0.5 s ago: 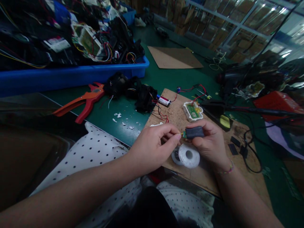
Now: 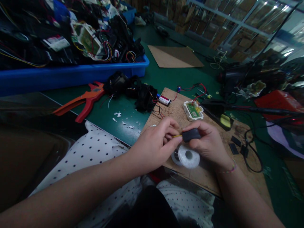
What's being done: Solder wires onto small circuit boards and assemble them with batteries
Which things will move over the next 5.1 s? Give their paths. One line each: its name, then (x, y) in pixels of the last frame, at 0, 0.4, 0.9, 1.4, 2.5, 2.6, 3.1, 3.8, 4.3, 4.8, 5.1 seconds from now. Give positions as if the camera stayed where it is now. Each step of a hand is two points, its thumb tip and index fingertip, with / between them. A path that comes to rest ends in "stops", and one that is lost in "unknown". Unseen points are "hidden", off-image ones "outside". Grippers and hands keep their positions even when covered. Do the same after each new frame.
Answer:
white rectangular housing with wired circuit boards and battery: (171, 149) (169, 150) (171, 148) (174, 152) (178, 143) (176, 142) (172, 137) (209, 135) (236, 134) (211, 147) (215, 139)
left hand: (180, 139)/(179, 130) (177, 137)/(177, 133) (179, 137)/(180, 136) (178, 138)/(178, 131) (178, 137)/(179, 129) (174, 138)/(178, 130) (174, 116)/(175, 119) unknown
right hand: (187, 145)/(185, 132) (188, 141)/(185, 129) (191, 137)/(186, 129) (187, 142)/(182, 133) (197, 127)/(199, 137) (196, 126)/(198, 137) (205, 121)/(190, 122) (206, 128)/(233, 95) (255, 108)/(237, 117) (209, 162)/(210, 115) (209, 143)/(208, 125)

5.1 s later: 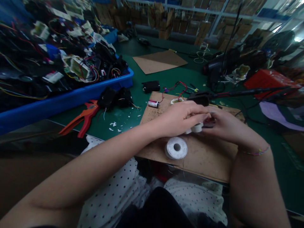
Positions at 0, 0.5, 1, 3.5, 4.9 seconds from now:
white rectangular housing with wired circuit boards and battery: (195, 127) (187, 133) (193, 133) (187, 133) (187, 133)
black plastic housing with yellow and white wires: (123, 98) (123, 98) (123, 98) (138, 121) (142, 127)
left hand: (205, 115)/(207, 121) (178, 143)/(189, 141) (180, 155)/(189, 143) (115, 124)/(127, 124) (136, 141)/(139, 140)
right hand: (195, 133)/(193, 117) (191, 147)/(196, 138) (190, 147)/(200, 146) (195, 135)/(195, 128) (171, 112)/(175, 113)

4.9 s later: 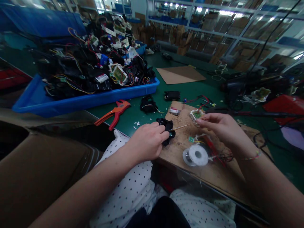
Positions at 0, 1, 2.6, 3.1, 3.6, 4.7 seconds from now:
black and red soldering iron: (268, 115) (268, 115) hidden (248, 146) (225, 151) (226, 148)
left hand: (160, 142)/(162, 141) (163, 139)/(170, 131) (191, 130)/(193, 129) (192, 145)/(190, 145) (188, 147)/(191, 139) (188, 154)/(189, 155)
right hand: (196, 121)/(197, 123) (250, 164)/(238, 156) unknown

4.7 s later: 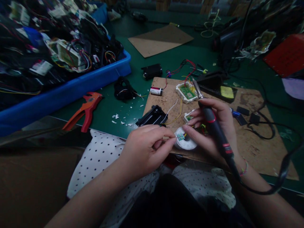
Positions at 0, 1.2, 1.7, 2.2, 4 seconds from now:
black and red soldering iron: (215, 128) (235, 137) (233, 142) (220, 144) (211, 141)
left hand: (173, 141)/(174, 141) (172, 146)/(171, 150) stops
right hand: (184, 133)/(201, 101) (271, 133)/(236, 131) (259, 133)/(234, 135) (236, 134)/(220, 140) (203, 134)/(219, 118)

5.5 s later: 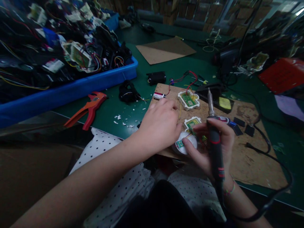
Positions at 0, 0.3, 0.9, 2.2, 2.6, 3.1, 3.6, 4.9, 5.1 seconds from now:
black and red soldering iron: (215, 143) (215, 144) (216, 144) (214, 143) (213, 142) (213, 142) hidden (223, 152) (223, 152)
left hand: (182, 121)/(177, 118) (179, 120)/(174, 118) (182, 129)/(187, 124) (172, 146)/(173, 148) (173, 147)/(173, 149) (172, 149)/(174, 151) (171, 149)/(171, 151) stops

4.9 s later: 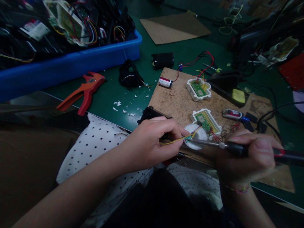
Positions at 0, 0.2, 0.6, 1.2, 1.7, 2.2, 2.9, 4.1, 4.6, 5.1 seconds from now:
black and red soldering iron: (242, 150) (242, 150) (246, 150) (227, 144) (227, 143) (228, 143) (227, 142) (227, 142) (237, 147) (248, 152)
left hand: (180, 141)/(180, 144) (180, 142)/(179, 145) (179, 141)/(179, 144) (181, 142)/(181, 143) (181, 135)/(187, 127) (178, 134)/(179, 129) (182, 139)/(189, 136) (182, 142)/(184, 144) (181, 141)/(182, 144) (179, 140)/(182, 144)
right hand: (253, 139)/(231, 144) (254, 139)/(232, 145) (256, 141)/(235, 144) (194, 138)/(218, 117) (194, 138)/(216, 117) stops

